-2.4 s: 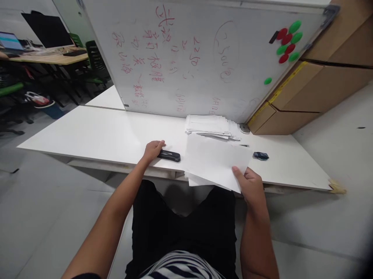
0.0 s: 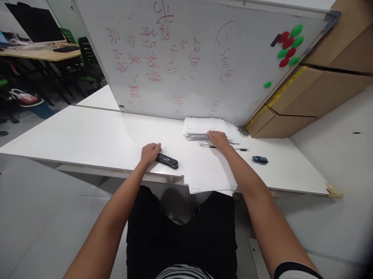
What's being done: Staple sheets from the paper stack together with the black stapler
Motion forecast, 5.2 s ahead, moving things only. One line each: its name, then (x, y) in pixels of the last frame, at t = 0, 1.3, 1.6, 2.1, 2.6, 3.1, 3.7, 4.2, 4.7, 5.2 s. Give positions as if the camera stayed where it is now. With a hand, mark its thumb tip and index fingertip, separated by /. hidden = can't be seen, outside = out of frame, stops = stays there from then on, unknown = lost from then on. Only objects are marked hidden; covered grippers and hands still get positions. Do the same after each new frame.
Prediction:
blank white paper sheets: (209, 169) (209, 169) (209, 169) hidden hidden hidden (222, 173) (229, 172) (237, 178) (237, 178)
blank white paper sheets: hidden (218, 162) (214, 171) (215, 175) (218, 178) (211, 175) (285, 237) (248, 218) (219, 206) (200, 181)
left hand: (160, 143)/(161, 152) (158, 142)/(160, 150) (172, 159)/(165, 144) (199, 168)/(199, 170) (200, 177)/(201, 178) (197, 176)/(197, 174) (205, 192)/(205, 171) (214, 189)/(218, 172) (189, 179)/(187, 156) (167, 160)/(167, 155)
right hand: (209, 135)/(208, 135) (234, 167)/(228, 168) (238, 179)/(232, 175) (246, 166)/(258, 155) (237, 181)/(240, 174) (226, 180)/(226, 177) (265, 218)/(252, 210) (247, 211)/(234, 206) (234, 221)/(230, 215) (216, 193)/(213, 188)

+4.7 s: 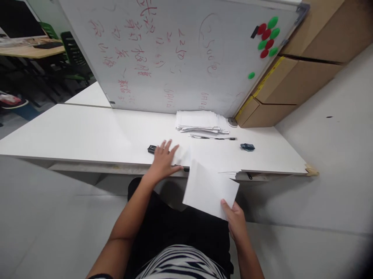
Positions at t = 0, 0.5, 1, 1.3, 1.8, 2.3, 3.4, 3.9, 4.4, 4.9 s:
black stapler: (153, 150) (160, 151) (159, 151) (160, 153) (160, 155) (154, 153) (158, 144) (158, 143) (158, 144) (157, 140)
blank white paper sheets: (210, 190) (192, 168) (188, 172) (183, 171) (179, 177) (181, 178) (202, 168) (214, 166) (213, 158) (208, 160)
left hand: (181, 166)/(178, 146) (160, 151)/(159, 147) (157, 151)/(159, 148) (160, 154)/(161, 150) (165, 136)/(166, 140) (178, 148)/(175, 142) (161, 146)/(156, 144) (161, 146)/(156, 144) (161, 146)/(156, 144) (159, 143)/(152, 143)
right hand: (222, 200)/(220, 196) (205, 177)/(204, 174) (201, 178)/(200, 178) (197, 177)/(195, 175) (192, 185)/(189, 181) (195, 184)/(192, 181) (217, 179)/(215, 177) (228, 177)/(226, 173) (224, 161)/(233, 150) (209, 134)/(207, 127)

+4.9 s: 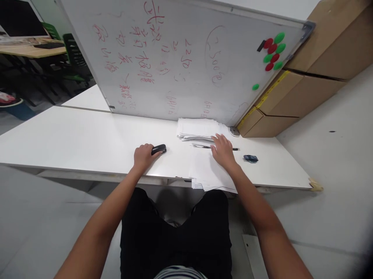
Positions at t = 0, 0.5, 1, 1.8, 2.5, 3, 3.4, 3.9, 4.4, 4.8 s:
printed paper forms: hidden hidden hidden hidden hidden hidden hidden hidden (188, 127) (226, 152)
right hand: (212, 145)/(211, 137) (204, 137)/(201, 137) (204, 139)/(202, 140) (201, 132)/(200, 133) (190, 135)/(190, 134) (190, 136)/(191, 134) (189, 136)/(190, 133) (196, 138)/(187, 131) (200, 129)/(196, 124) (242, 154)/(242, 153)

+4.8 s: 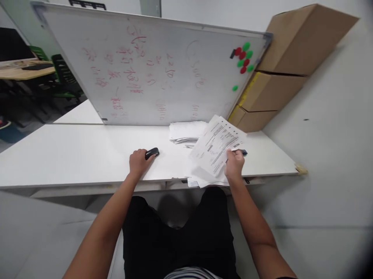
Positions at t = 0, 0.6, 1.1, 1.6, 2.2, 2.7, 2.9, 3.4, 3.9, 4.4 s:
black stapler: (151, 153) (149, 160) (149, 160) (149, 160) (149, 160) (149, 160) (149, 160) (149, 160) (161, 163) (162, 170)
printed paper forms: (216, 149) (206, 173) (204, 182) (181, 170) (162, 157) (160, 165) (166, 167) (217, 193) (208, 192) (191, 189)
left hand: (154, 155)/(147, 154) (196, 170)/(197, 160) (198, 186)/(197, 171) (173, 174)/(170, 162) (154, 170)/(151, 161) (151, 172)/(150, 166) (154, 172)/(154, 166) (165, 171)/(165, 163) (164, 166)/(160, 162) (166, 176)/(164, 170)
right hand: (230, 149)/(230, 148) (222, 165)/(215, 155) (215, 173)/(209, 166) (219, 174)/(221, 157) (186, 162)/(183, 157) (177, 166)/(175, 162) (180, 168)/(179, 164) (235, 203)/(232, 200) (229, 202)/(223, 197) (207, 194)/(204, 193)

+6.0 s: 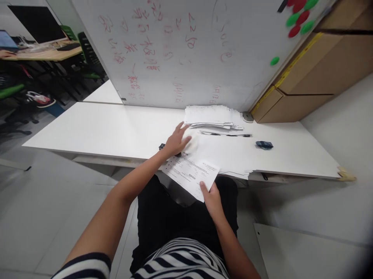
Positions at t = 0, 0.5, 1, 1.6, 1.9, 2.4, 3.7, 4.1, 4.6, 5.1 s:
black stapler: (164, 146) (170, 144) (167, 138) stops
printed paper forms: (191, 174) (204, 169) (212, 171) (231, 155) (221, 158) (214, 159) stops
left hand: (189, 137)/(188, 127) (171, 148)/(168, 144) (168, 141)/(164, 138) stops
right hand: (202, 182)/(203, 176) (215, 183)/(214, 178) (225, 185)/(223, 180) (243, 167)/(243, 162) (236, 164)/(243, 159) (203, 126)/(202, 119) (195, 125)/(196, 122) (197, 126)/(194, 118) (204, 127)/(195, 118) (204, 128)/(194, 121)

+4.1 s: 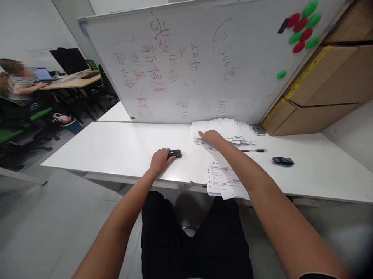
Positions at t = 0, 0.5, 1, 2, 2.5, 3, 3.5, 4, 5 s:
black stapler: (174, 154) (173, 154) (173, 154) (169, 153) (165, 156) stops
blank white paper sheets: (219, 129) (220, 129) (219, 129) (256, 178) (224, 196) (221, 170) (183, 166) (175, 178) (180, 172)
left hand: (174, 157)/(171, 153) (174, 156)/(170, 154) (174, 157)/(170, 154) (177, 161)/(174, 151) (182, 219)/(196, 192) (181, 177)/(183, 171) (175, 178)/(173, 173) (161, 178)/(161, 171) (172, 175)/(174, 172)
right hand: (205, 141)/(200, 133) (212, 142)/(201, 133) (212, 143)/(201, 135) (286, 201)/(272, 193) (247, 213)/(232, 204) (250, 192)/(248, 181) (197, 182)/(200, 169) (198, 187)/(210, 162) (190, 182)/(190, 176)

